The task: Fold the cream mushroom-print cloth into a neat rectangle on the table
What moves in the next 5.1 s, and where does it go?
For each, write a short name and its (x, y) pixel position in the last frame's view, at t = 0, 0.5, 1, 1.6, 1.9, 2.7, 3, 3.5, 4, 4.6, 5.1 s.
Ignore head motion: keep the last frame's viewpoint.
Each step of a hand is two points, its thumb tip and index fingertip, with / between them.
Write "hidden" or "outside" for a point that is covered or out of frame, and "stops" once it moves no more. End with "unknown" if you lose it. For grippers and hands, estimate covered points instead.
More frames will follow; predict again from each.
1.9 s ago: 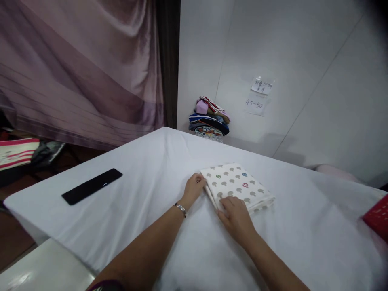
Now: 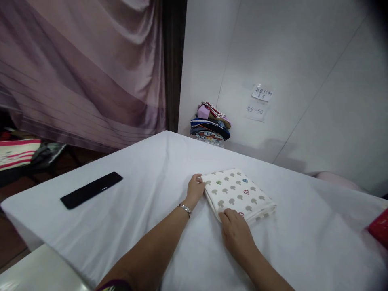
cream mushroom-print cloth: (236, 194) (235, 194) (240, 194) (236, 194) (233, 197) (232, 201) (231, 200) (233, 195) (228, 152) (218, 187) (219, 186)
left hand: (206, 182)/(202, 175) (205, 183)/(199, 174) (214, 187)/(217, 178) (215, 191)/(214, 181) (215, 192)/(214, 181) (208, 184)/(202, 175) (204, 186)/(200, 173) (202, 186)/(202, 170) (201, 141)/(207, 129) (184, 211)/(200, 205) (199, 203)/(207, 200)
right hand: (230, 226)/(221, 223) (229, 227)/(220, 225) (225, 225)/(219, 223) (223, 228)/(220, 231) (228, 193)/(224, 184) (237, 172)/(242, 171) (235, 170)/(236, 167) (246, 164)/(240, 149) (259, 139)/(259, 119) (251, 218)/(240, 200) (245, 210)/(238, 201)

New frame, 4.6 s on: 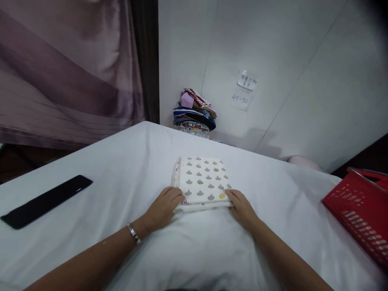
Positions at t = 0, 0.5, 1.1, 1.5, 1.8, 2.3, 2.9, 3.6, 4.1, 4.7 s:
cream mushroom-print cloth: (203, 182) (205, 181) (202, 184) (199, 187) (199, 185) (207, 188) (226, 193) stops
left hand: (169, 211)/(185, 203) (184, 201)/(192, 198) (175, 211)/(185, 209) (175, 216)/(183, 212) (179, 206)/(181, 206) (183, 195)/(179, 188) (193, 188)/(195, 185) (195, 182)/(199, 173) (196, 180)/(199, 172) (198, 187)/(206, 182)
right hand: (235, 207)/(225, 192) (229, 201)/(223, 194) (228, 207)/(221, 200) (224, 204)/(219, 192) (214, 211)/(211, 196) (230, 188)/(232, 178) (229, 199)/(226, 195) (221, 206)/(217, 206) stops

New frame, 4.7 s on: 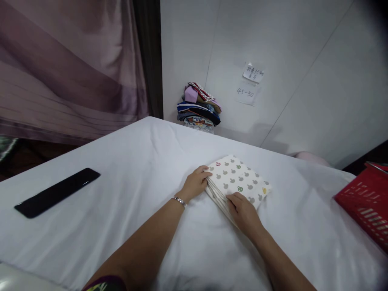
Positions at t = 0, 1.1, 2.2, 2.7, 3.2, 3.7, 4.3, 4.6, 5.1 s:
left hand: (204, 180)/(213, 176) (214, 187)/(215, 188) (215, 193)/(219, 195) (218, 192)/(220, 195) (219, 193)/(220, 197) (216, 194)/(219, 196) (213, 192)/(221, 190) stops

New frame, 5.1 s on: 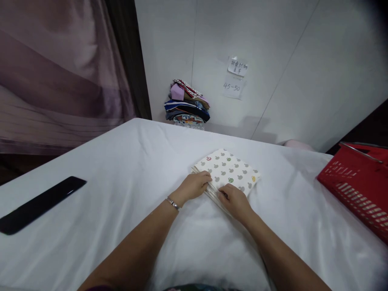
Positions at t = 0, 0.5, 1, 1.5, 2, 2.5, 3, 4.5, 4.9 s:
left hand: (206, 183)/(213, 183) (208, 183)/(211, 185) (207, 184)/(210, 186) (207, 188)/(212, 185) (203, 186)/(207, 188) (199, 185)/(207, 183) (189, 175)/(195, 169) (197, 175)/(204, 176) (197, 177)/(205, 178)
right hand: (220, 193)/(218, 195) (222, 191)/(219, 195) (220, 196)/(220, 199) (223, 192)/(220, 195) (220, 196)/(218, 198) (220, 201)/(218, 201) stops

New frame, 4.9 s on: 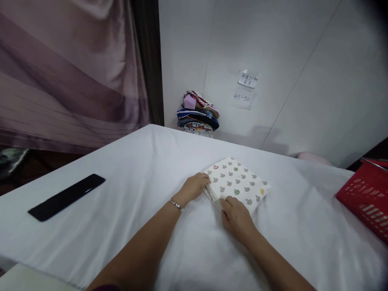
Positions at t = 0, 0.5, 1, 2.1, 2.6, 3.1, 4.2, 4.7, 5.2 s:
cream mushroom-print cloth: (233, 186) (233, 186) (233, 185) (231, 190) (230, 192) (230, 194) (235, 198) (229, 194) (227, 192)
left hand: (206, 183)/(213, 185) (203, 185)/(211, 185) (206, 186)/(213, 185) (216, 193)/(223, 193) (213, 193)/(216, 181) (211, 194)/(215, 182) (205, 189)/(199, 171) (200, 180)/(195, 165) (201, 180)/(195, 172)
right hand: (226, 210)/(221, 208) (226, 211)/(221, 208) (226, 211)/(220, 207) (243, 191)/(242, 183) (217, 165)/(220, 158) (221, 162)/(223, 157) unknown

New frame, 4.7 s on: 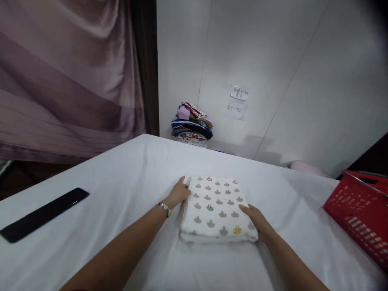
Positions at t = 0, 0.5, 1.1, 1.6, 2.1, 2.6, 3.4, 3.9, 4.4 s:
cream mushroom-print cloth: (217, 208) (215, 206) (216, 209) (211, 178) (205, 188) (204, 185) (203, 184) (203, 187) (204, 188)
left hand: (188, 193)/(185, 177) (189, 194)/(185, 185) (192, 199)/(185, 191) (194, 162)/(187, 153) (185, 177)/(180, 173) (175, 185)/(176, 184) (182, 206)/(197, 192) (197, 205)/(210, 197) (197, 207)/(209, 205)
right hand: (240, 206)/(236, 206) (238, 199)/(236, 199) (239, 201)/(235, 195) (232, 181)/(233, 175) (227, 194)/(230, 186) (211, 209)/(207, 201) (213, 210)/(209, 200) (229, 182)/(233, 176) (228, 184)/(234, 177)

